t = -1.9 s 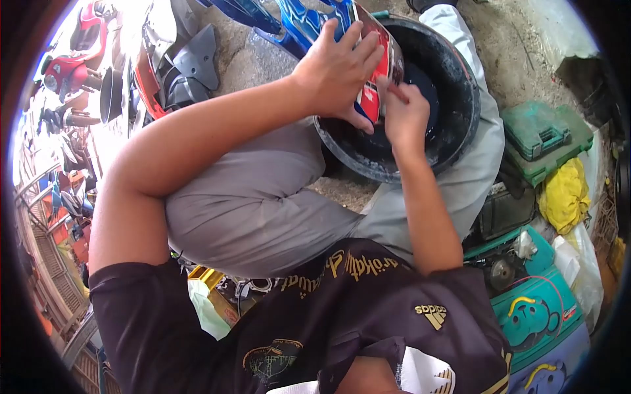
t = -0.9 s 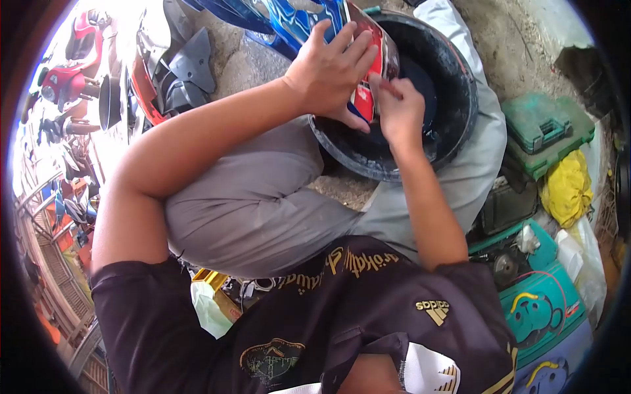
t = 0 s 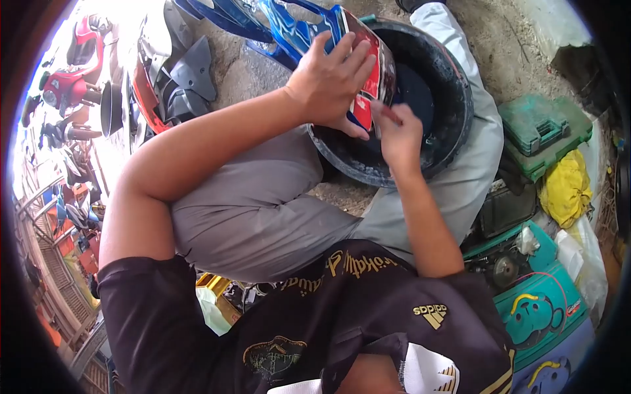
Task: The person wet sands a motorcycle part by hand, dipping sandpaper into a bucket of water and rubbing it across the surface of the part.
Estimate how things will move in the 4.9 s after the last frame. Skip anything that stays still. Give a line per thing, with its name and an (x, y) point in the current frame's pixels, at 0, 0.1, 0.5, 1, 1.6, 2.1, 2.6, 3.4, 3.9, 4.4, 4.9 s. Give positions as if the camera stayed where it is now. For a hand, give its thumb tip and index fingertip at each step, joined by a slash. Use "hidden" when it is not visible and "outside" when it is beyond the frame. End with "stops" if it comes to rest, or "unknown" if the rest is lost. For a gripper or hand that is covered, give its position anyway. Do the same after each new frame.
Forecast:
blue and red motorcycle fairing: (355, 59) (358, 64) (358, 63) (361, 64) (362, 64) (361, 63) (361, 64) (362, 64) (361, 64) (363, 62) (373, 71)
folded reddish-brown sandpaper: (387, 113) (386, 90) (384, 91) (386, 123) (389, 121) (385, 93) (387, 103) (388, 121) (389, 95) (392, 124) (402, 112)
left hand: (361, 130)/(367, 54) (360, 132)/(367, 58) (361, 129)/(368, 56) (361, 128)/(370, 56) (361, 129)/(370, 55) (360, 128)/(370, 54) (363, 128)/(371, 56) (365, 127)/(371, 53) (364, 129)/(372, 57) (367, 129)/(377, 58) (378, 132)/(387, 65)
right hand: (371, 107)/(379, 113) (368, 90)/(376, 98) (365, 87)/(374, 97) (366, 112)/(372, 122) (371, 112)/(373, 119) (366, 86)/(369, 95) (364, 95)/(371, 102) (369, 107)/(374, 113) (370, 87)/(377, 95) (374, 111)/(375, 118) (397, 99)/(394, 112)

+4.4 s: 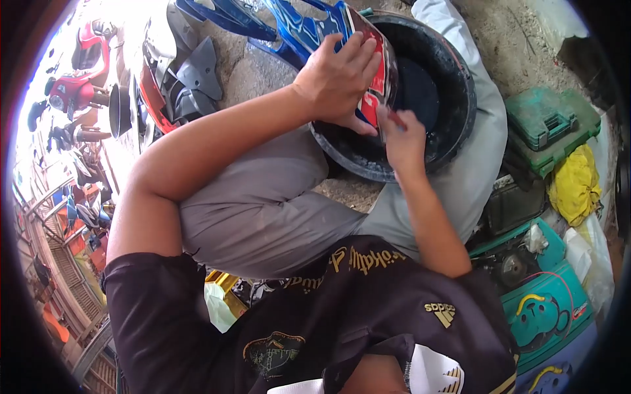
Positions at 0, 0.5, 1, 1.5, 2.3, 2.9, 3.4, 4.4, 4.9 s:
blue and red motorcycle fairing: (361, 57) (372, 66) (353, 67) (345, 69) (335, 76) stops
folded reddish-brown sandpaper: (394, 118) (404, 106) (401, 96) (397, 90) (374, 107) (380, 102) (382, 94) (365, 109) (372, 104)
left hand: (368, 125)/(375, 52) (379, 127)/(386, 58) (337, 113)/(353, 54) (363, 109)/(345, 59) (350, 103)/(353, 77) (352, 109)/(357, 81) (352, 109)/(356, 81) (352, 106)/(358, 79) (350, 105)/(357, 75)
right hand: (375, 106)/(377, 113) (398, 93)/(396, 106) (396, 94)/(402, 97) (392, 95)/(388, 88) (378, 110)/(376, 102) (384, 104)/(379, 97) (384, 104)/(376, 93) (375, 119)/(369, 112) (382, 115)/(378, 108)

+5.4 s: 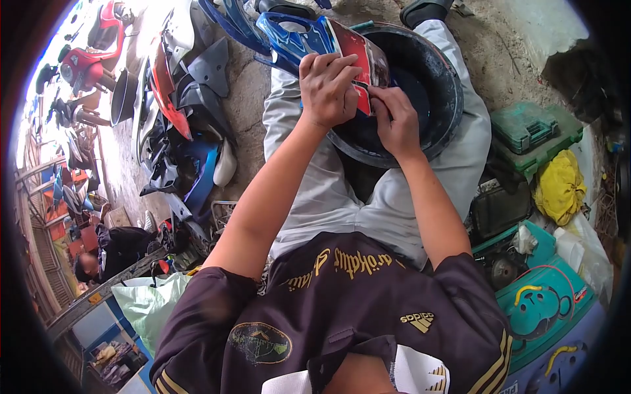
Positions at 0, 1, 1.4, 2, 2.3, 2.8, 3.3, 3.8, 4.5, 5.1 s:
blue and red motorcycle fairing: (346, 59) (347, 58) (348, 58) (347, 57) (348, 56) (350, 56) (349, 56) (341, 59) (316, 69) (328, 68)
folded reddish-brown sandpaper: (371, 90) (380, 81) (368, 85) (378, 79) (367, 83) (367, 90) (366, 92) (382, 106) (587, 117) outside
left hand: (349, 86)/(357, 72) (354, 87)/(359, 70) (353, 86)/(358, 68) (354, 84)/(358, 66) (355, 82)/(359, 60) (354, 81)/(357, 54) (354, 81)/(357, 54) (352, 80)/(354, 54) (344, 83)/(339, 54) (342, 81)/(345, 56)
right hand: (376, 98)/(373, 88) (380, 92)/(374, 84) (374, 93)/(370, 86) (378, 89)/(373, 81) (373, 91)/(369, 84) (376, 93)/(371, 89) (371, 101)/(366, 94) (380, 113)/(379, 107) (568, 125)/(571, 109) outside

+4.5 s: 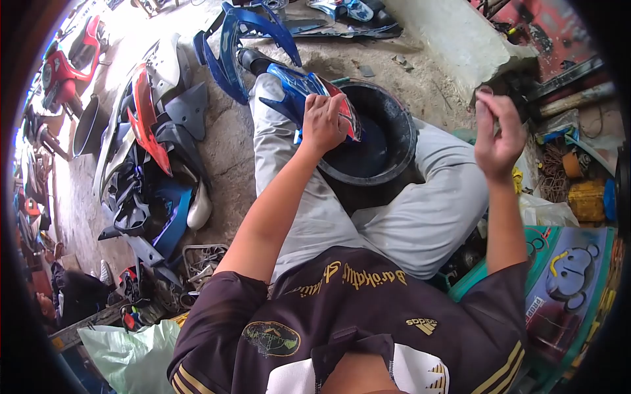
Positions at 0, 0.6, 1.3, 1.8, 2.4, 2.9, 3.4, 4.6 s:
blue and red motorcycle fairing: (323, 106) (333, 106) (340, 108) (338, 107) (335, 102) (335, 101) (333, 109) (378, 111)
folded reddish-brown sandpaper: (485, 94) (403, 53) (438, 57) (408, 77) (354, 111) (354, 113) (356, 122) (416, 74)
left hand: (342, 118)/(343, 96) (341, 117)/(346, 98) (343, 121)/(350, 103) (333, 125)/(342, 88) (329, 122)/(338, 85) (331, 121)/(341, 89) (334, 102)/(335, 85) (380, 73)/(365, 76)
right hand: (480, 100)/(478, 93) (409, 55)/(406, 53) (426, 63)/(429, 54) (403, 83)/(402, 77) (362, 114)/(356, 109) (364, 118)/(356, 113) (366, 128)/(356, 122) (412, 78)/(409, 70)

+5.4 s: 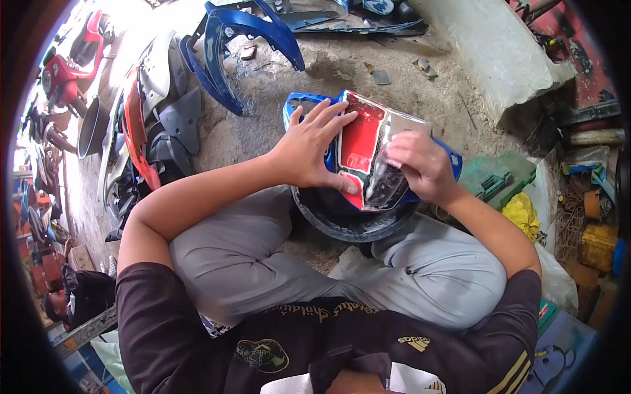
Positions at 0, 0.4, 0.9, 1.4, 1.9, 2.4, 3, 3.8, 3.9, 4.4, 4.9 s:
blue and red motorcycle fairing: (373, 153) (362, 159) (361, 158) (359, 157) (360, 155) (361, 150) (358, 150) stops
folded reddish-brown sandpaper: (392, 158) (375, 162) (365, 177) (360, 184) (361, 181) (379, 157) (369, 172) (365, 176) (352, 188) (354, 187) (361, 177)
left hand: (350, 193)/(353, 113) (325, 198)/(349, 121) (340, 203)/(351, 118) (337, 205)/(351, 115) (338, 204)/(356, 112) (336, 201)/(356, 113) (338, 204)/(353, 112) (337, 203)/(351, 112) (340, 201)/(353, 110) (337, 202)/(350, 114) (338, 205)/(353, 113)
right hand: (396, 158)/(391, 151) (378, 165)/(371, 153) (380, 174)/(366, 167) (375, 185)/(362, 178) (375, 187)/(361, 177) (382, 165)/(370, 151) (376, 175)/(364, 164) (370, 185)/(359, 176) (368, 190)/(357, 181) (368, 192)/(354, 183) (377, 176)/(362, 170)

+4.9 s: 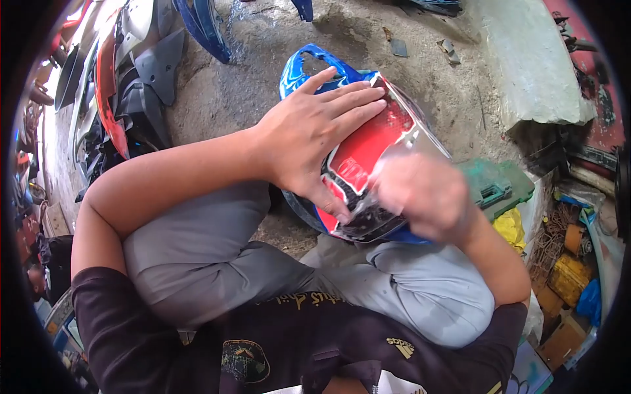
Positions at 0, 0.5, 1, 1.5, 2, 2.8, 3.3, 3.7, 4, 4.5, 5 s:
blue and red motorcycle fairing: (378, 156) (379, 157) (380, 157) (378, 157) (373, 158) (373, 170) (358, 163) (349, 162) (371, 154) (398, 129) (401, 123)
folded reddish-brown sandpaper: (381, 193) (401, 161) (407, 139) (404, 142) (394, 155) (439, 137) (417, 157) (467, 167) (466, 193) (454, 142) (435, 109)
left hand: (339, 216)/(383, 97) (340, 215)/(383, 95) (338, 214)/(383, 94) (337, 212)/(382, 95) (335, 215)/(379, 96) (304, 238)/(367, 152) (305, 165)/(323, 72) (316, 168)/(394, 83) (368, 159)/(415, 68) (417, 133)/(417, 57) (408, 145)/(414, 62)
right hand: (399, 194)/(385, 188) (408, 179)/(397, 167) (412, 162)/(406, 148) (405, 167)/(398, 153) (400, 179)/(391, 166) (434, 138)/(430, 128) (412, 163)/(407, 149) (461, 156)/(463, 153) (460, 172)/(458, 164) (442, 131)/(451, 119) (436, 120)/(428, 101)

